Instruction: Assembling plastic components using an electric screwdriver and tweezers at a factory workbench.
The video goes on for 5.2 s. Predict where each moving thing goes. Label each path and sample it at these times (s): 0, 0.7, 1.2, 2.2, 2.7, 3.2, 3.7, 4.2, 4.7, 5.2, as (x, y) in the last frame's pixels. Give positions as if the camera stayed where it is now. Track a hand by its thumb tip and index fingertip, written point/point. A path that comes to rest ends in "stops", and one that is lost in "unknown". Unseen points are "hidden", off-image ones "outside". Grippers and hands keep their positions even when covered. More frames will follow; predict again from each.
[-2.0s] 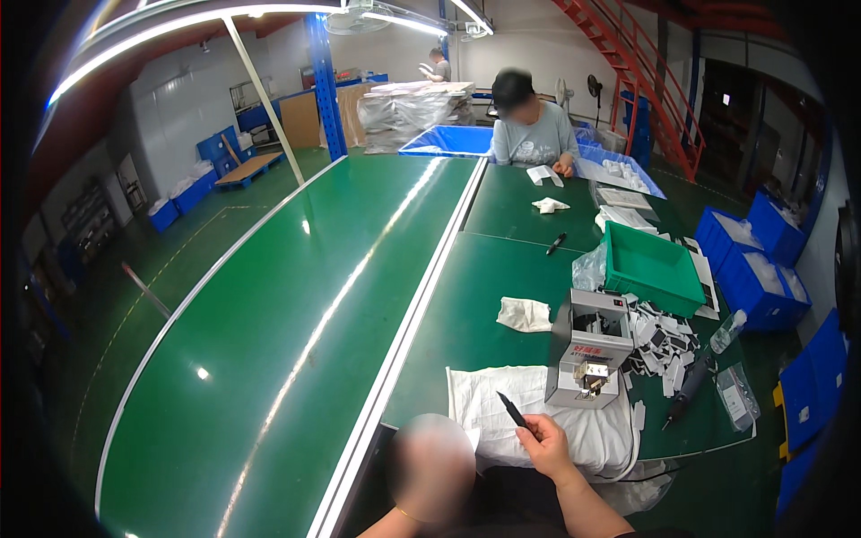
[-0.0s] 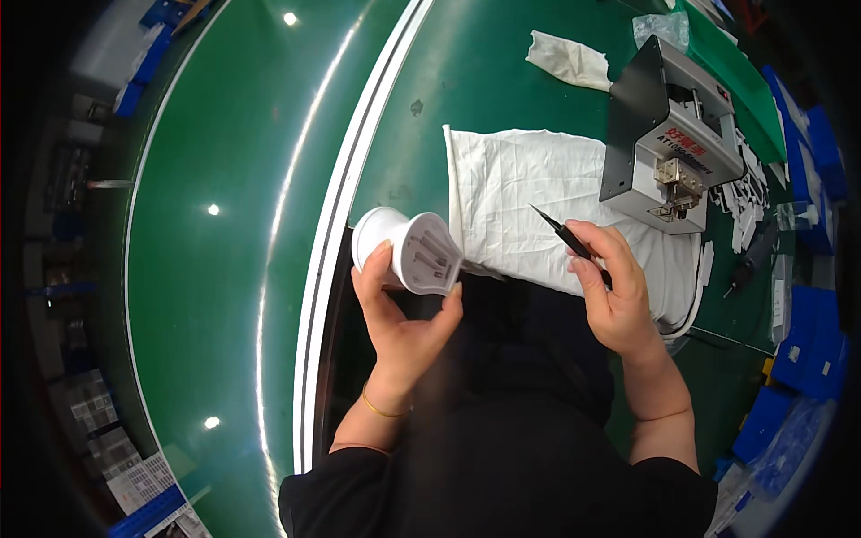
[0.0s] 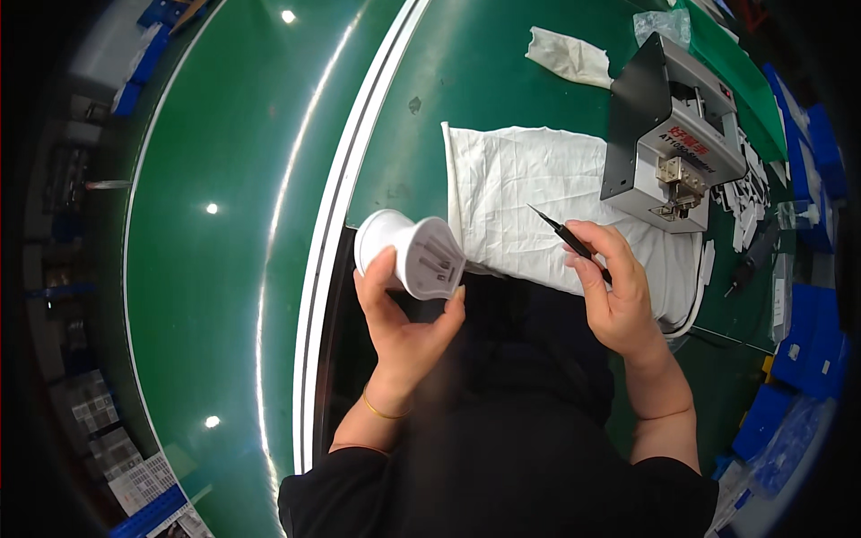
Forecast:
white plastic lamp housing: (410, 254) (425, 259) (423, 271) (425, 282) (426, 278) (425, 275) (423, 270) stops
black utility knife: (572, 242) (540, 259) (526, 269) (523, 273) stops
left hand: (451, 291)/(386, 251) (467, 292)/(410, 251) (468, 304)/(409, 262) (461, 313)/(413, 272) (467, 309)/(422, 266) (461, 305)/(432, 264) (459, 302)/(424, 264) (458, 299)/(422, 259) (458, 299)/(417, 260) (455, 302)/(429, 256)
right hand: (579, 261)/(570, 226) (544, 274)/(506, 262) (518, 286)/(490, 268) (520, 295)/(488, 273) stops

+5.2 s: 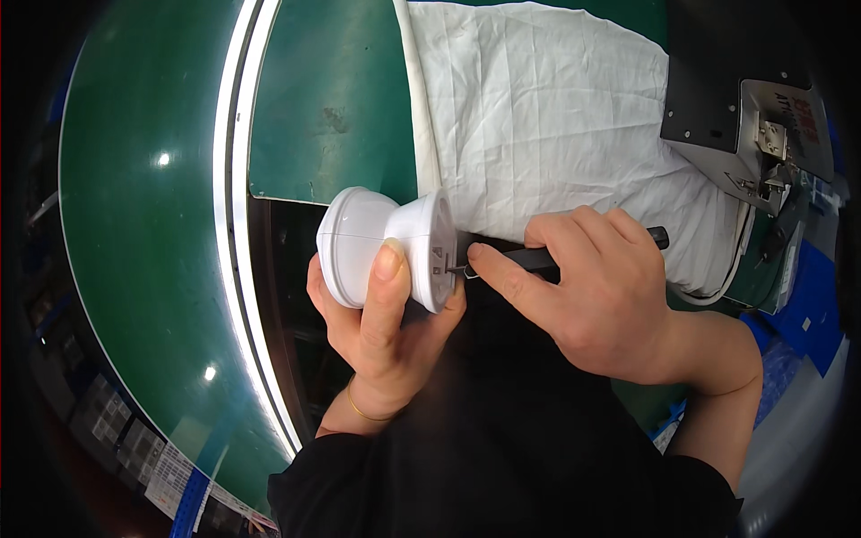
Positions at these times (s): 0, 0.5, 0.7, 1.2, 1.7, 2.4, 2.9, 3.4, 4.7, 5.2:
white plastic lamp housing: (387, 246) (384, 242) (382, 242) (381, 243) (381, 244) (382, 241) (377, 239) (379, 239) (399, 346) (390, 304)
black utility knife: (552, 257) (556, 233) (554, 249) (552, 252) (552, 252) (555, 233) (544, 242) (550, 224) (614, 204) (667, 148)
left hand: (438, 278)/(393, 249) (437, 273)/(380, 247) (441, 273)/(377, 248) (445, 282)/(372, 248) (438, 280)/(382, 251) (433, 278)/(385, 247) (436, 277)/(378, 247) (426, 273)/(381, 241) (497, 387)/(278, 347) (478, 391)/(270, 231)
right hand: (536, 287)/(495, 248) (539, 256)/(511, 228) (538, 276)/(495, 245) (538, 286)/(496, 249) (537, 287)/(494, 245) (531, 279)/(491, 238) (528, 277)/(489, 248) (528, 264)/(495, 230) (594, 324)/(605, 207) (685, 235)/(682, 160)

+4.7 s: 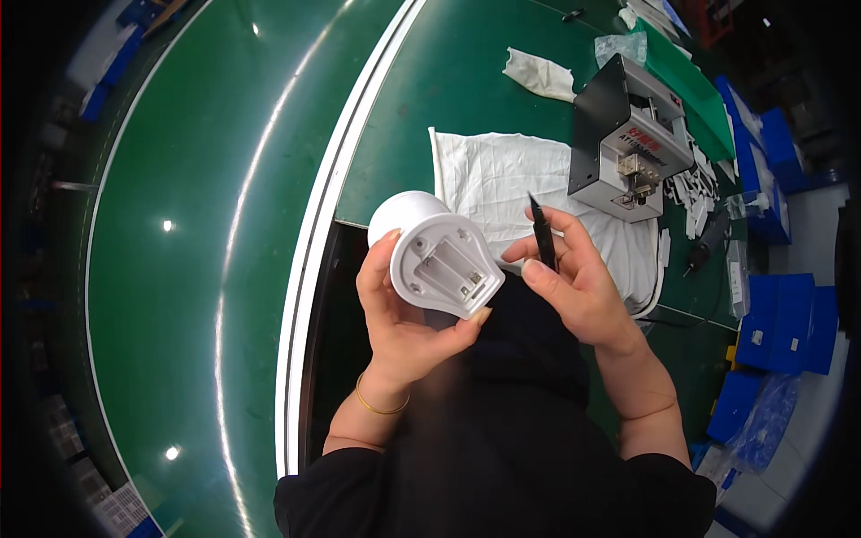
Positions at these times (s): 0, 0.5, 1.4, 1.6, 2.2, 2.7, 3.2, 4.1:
white plastic lamp housing: (436, 256) (433, 239) (489, 268) (521, 266) (584, 282) (590, 290) (592, 304) (598, 304)
black utility knife: (543, 235) (577, 202) (561, 112) stops
white plastic battery cover: (665, 249) (665, 249) (665, 249) (665, 249) (665, 249) (667, 243) (698, 305) (630, 328)
left hand: (484, 316)/(390, 233) (472, 305)/(383, 205) (511, 344)/(442, 214) (536, 345)/(480, 206) (587, 332)/(590, 238) (591, 340)/(593, 243) (586, 350)/(595, 258) (585, 355)/(596, 262)
right hand: (531, 269)/(526, 216) (578, 227)/(570, 194) (561, 150)/(565, 125) (582, 207)/(583, 194) (688, 201)/(690, 201) (653, 243)/(666, 223) (676, 304)/(691, 266) (617, 311)/(637, 239)

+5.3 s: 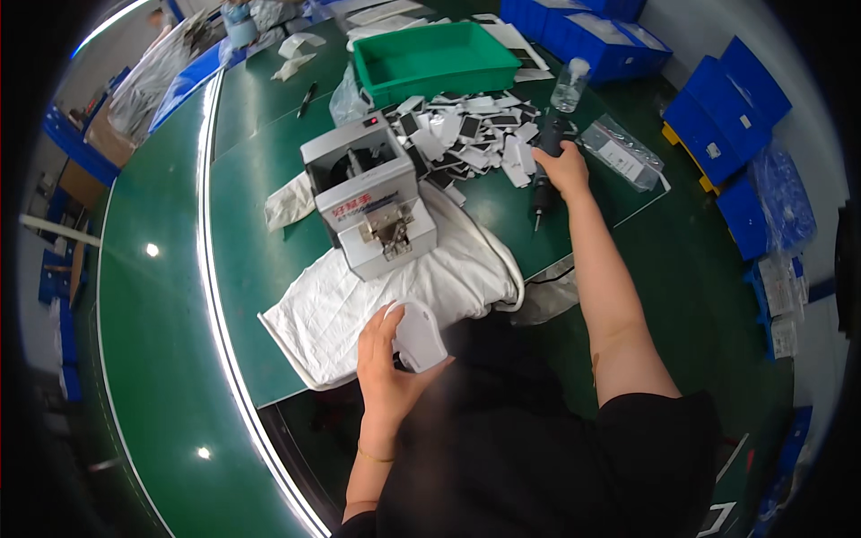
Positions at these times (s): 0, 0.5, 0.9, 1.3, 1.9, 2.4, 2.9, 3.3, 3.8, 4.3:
white plastic lamp housing: (416, 335) (400, 326) (399, 325) (397, 325) (395, 324) (398, 325) (398, 327) (398, 328) (369, 337) (169, 302)
white plastic battery cover: (420, 340) (420, 331) (420, 333) (420, 332) (419, 331) (422, 331) (420, 331) (420, 331) (389, 333) hidden
dark electric screwdriver: (548, 161) (560, 151) (424, 125) (374, 147) (413, 229) (423, 249) (408, 239) (421, 214) (553, 166) (557, 173)
left hand: (441, 358)/(401, 310) (449, 351)/(408, 301) (452, 354)/(433, 311) unknown
right hand: (534, 152)/(562, 146) (574, 144)/(549, 115) (409, 126)/(419, 79) (369, 176)/(354, 125) (375, 259)/(371, 181) (371, 294)/(365, 235) (360, 286)/(358, 243) (385, 253)/(376, 196) (538, 155)/(541, 150) (547, 148)/(565, 133)

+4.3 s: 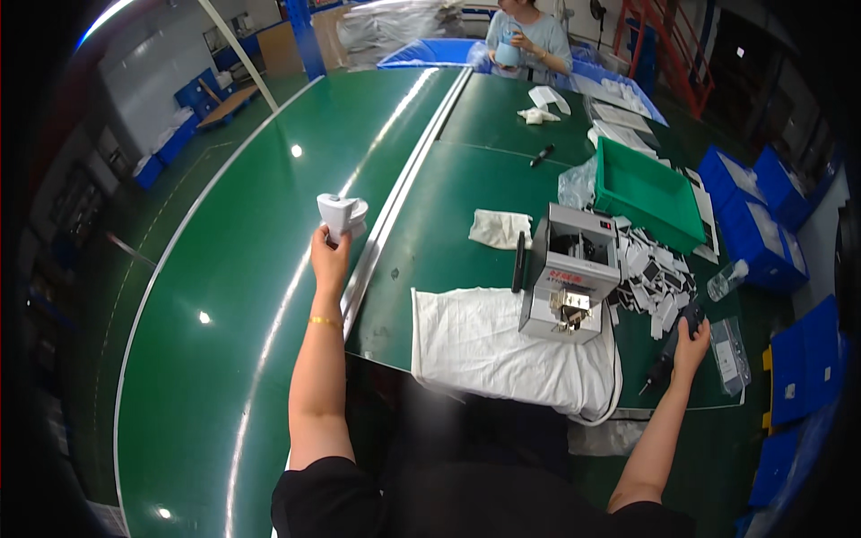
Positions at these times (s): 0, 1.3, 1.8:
left hand: (345, 239)/(331, 231) (422, 340)/(415, 318) (232, 466)/(198, 456)
right hand: (682, 319)/(700, 314) (478, 423)/(482, 423) (480, 392)/(481, 394)

